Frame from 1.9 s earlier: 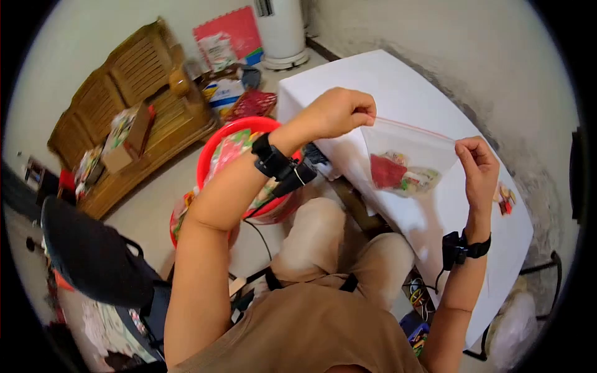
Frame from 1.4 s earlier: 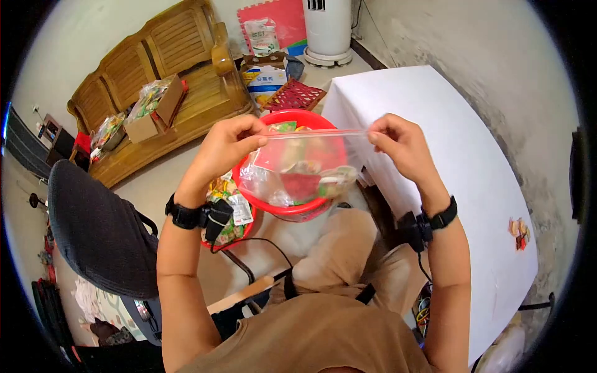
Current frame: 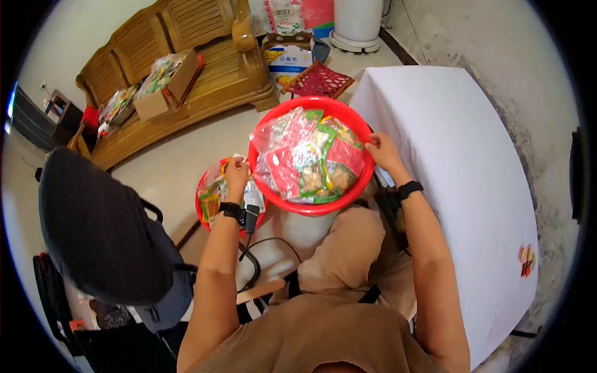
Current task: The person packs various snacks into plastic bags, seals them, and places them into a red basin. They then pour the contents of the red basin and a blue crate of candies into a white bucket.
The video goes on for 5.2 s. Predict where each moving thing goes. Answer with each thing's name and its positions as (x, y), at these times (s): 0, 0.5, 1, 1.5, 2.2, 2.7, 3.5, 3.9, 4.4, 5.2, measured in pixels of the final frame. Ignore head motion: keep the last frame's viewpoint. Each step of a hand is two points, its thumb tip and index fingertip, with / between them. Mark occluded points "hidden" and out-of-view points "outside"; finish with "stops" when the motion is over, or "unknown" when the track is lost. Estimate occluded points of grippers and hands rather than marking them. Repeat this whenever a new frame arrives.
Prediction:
red basin of loose snack packets: (224, 196) (230, 197) (226, 188) (216, 179) (244, 208) (236, 200) (229, 187) (236, 165) (316, 192) (348, 169)
left hand: (246, 160)/(241, 156) (242, 216)/(249, 218) (236, 214)/(242, 212) (223, 206)/(228, 205) (248, 246)/(249, 244) (204, 222)/(211, 220) (199, 227)/(205, 222) (206, 214)/(194, 205) (241, 193)/(221, 175) (293, 130)/(306, 104)
right hand: (366, 143)/(370, 138) (360, 167)/(364, 158) (361, 171)/(360, 172) (362, 168)/(360, 170) (227, 214)/(231, 195) (266, 198)/(278, 192) (251, 176)/(259, 163) (259, 144)/(262, 135) (335, 156)/(346, 138) (385, 233)/(405, 233)

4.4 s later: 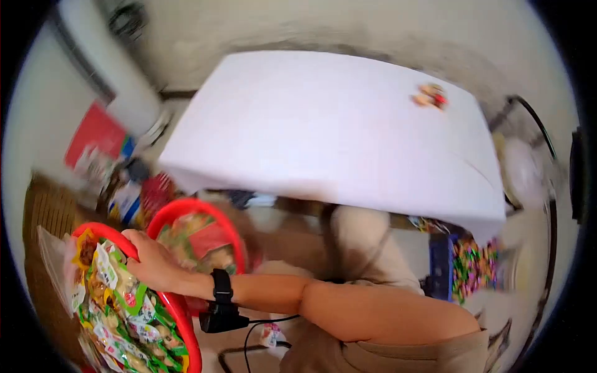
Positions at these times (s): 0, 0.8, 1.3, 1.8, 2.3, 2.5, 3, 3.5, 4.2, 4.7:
red basin of loose snack packets: (131, 308) (187, 197) (280, 199) (313, 246) (325, 290) (330, 297) (410, 271) (451, 251) (493, 233) (453, 181)
left hand: (149, 352)/(132, 350) (104, 274)/(97, 245) (104, 221)/(120, 210) (112, 181)/(123, 185) (121, 188)/(138, 179) (130, 203)/(151, 193) (142, 202)/(163, 187) (150, 198)/(170, 186) (182, 196)/(200, 186) (149, 192)/(165, 180)
right hand: (133, 256)/(126, 232) (161, 284)/(164, 255) outside unknown

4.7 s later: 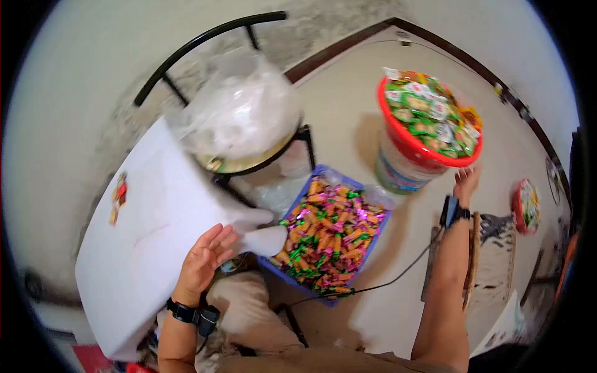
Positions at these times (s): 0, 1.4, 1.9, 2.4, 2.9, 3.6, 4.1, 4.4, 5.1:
pink and white snack packet: hidden outside outside outside (119, 244) (410, 107) hidden hidden hidden
left hand: (206, 248)/(218, 223) outside outside outside (101, 268)/(97, 251) (101, 271)/(103, 269) unknown
right hand: (479, 162)/(471, 160) (97, 313)/(106, 304) (89, 316)/(96, 310) (99, 297)/(96, 281) (133, 238)/(131, 219) (365, 126)/(359, 129) (129, 213)/(126, 208) (71, 263)/(69, 256) (88, 268)/(81, 248)

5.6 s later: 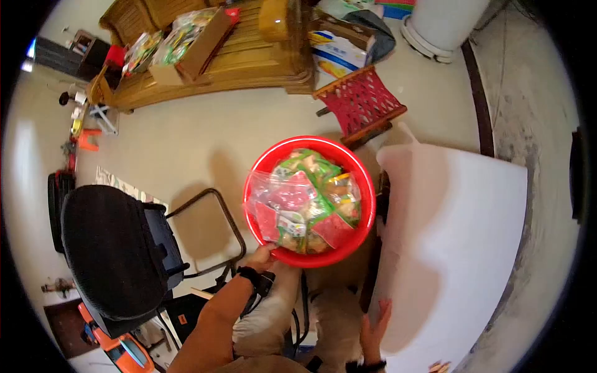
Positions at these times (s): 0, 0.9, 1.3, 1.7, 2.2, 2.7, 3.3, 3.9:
red basin of bagged snacks: (310, 201) (287, 195) (236, 150) (204, 129) (223, 135) (166, 135) stops
white bucket with red label: (332, 217) (332, 217) (332, 217) (332, 217) (332, 217) (332, 217) (321, 221) (292, 205)
left hand: (274, 243)/(278, 242) (272, 250)/(276, 240) (230, 229)/(233, 223) (203, 177)/(202, 175) (236, 177)/(237, 176) (202, 181)/(205, 184) (270, 213)/(269, 202) (263, 211)/(259, 203)
right hand: (364, 314)/(387, 298) (339, 250)/(345, 241) (308, 199)/(313, 183) (242, 137)/(243, 132) (270, 138)/(277, 137) (189, 148)/(191, 148) (299, 209)/(315, 198) (336, 277)/(345, 269)

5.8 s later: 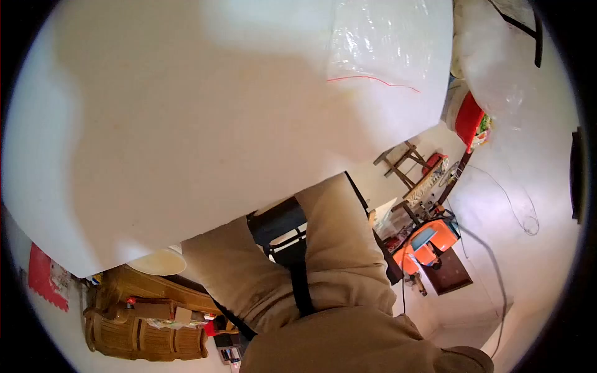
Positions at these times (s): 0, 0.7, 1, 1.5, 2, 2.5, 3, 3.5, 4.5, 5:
left hand: outside/(168, 372) (168, 251)/(168, 235) (244, 240)/(231, 230) (300, 210)/(296, 206) (336, 251)/(322, 249) (354, 216)/(364, 205) (348, 185)/(353, 171) (346, 179)/(353, 166) (230, 291)/(215, 284) (245, 265)/(234, 256)
right hand: (466, 326)/(475, 313) (416, 161)/(431, 143) (409, 168)/(406, 162) (430, 262)/(415, 260) (366, 235)/(364, 218) (416, 133)/(423, 130) (375, 126)/(386, 114) (377, 135)/(381, 124) (395, 340)/(393, 360) (361, 349)/(358, 366)

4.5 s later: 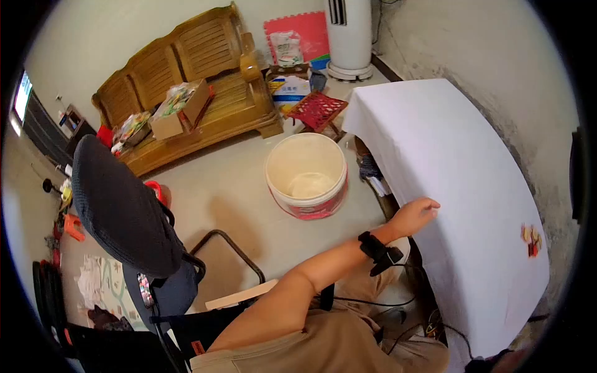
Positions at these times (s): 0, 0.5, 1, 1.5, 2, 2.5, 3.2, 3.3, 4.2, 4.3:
left hand: (436, 213)/(438, 206) (434, 234)/(435, 230) unknown

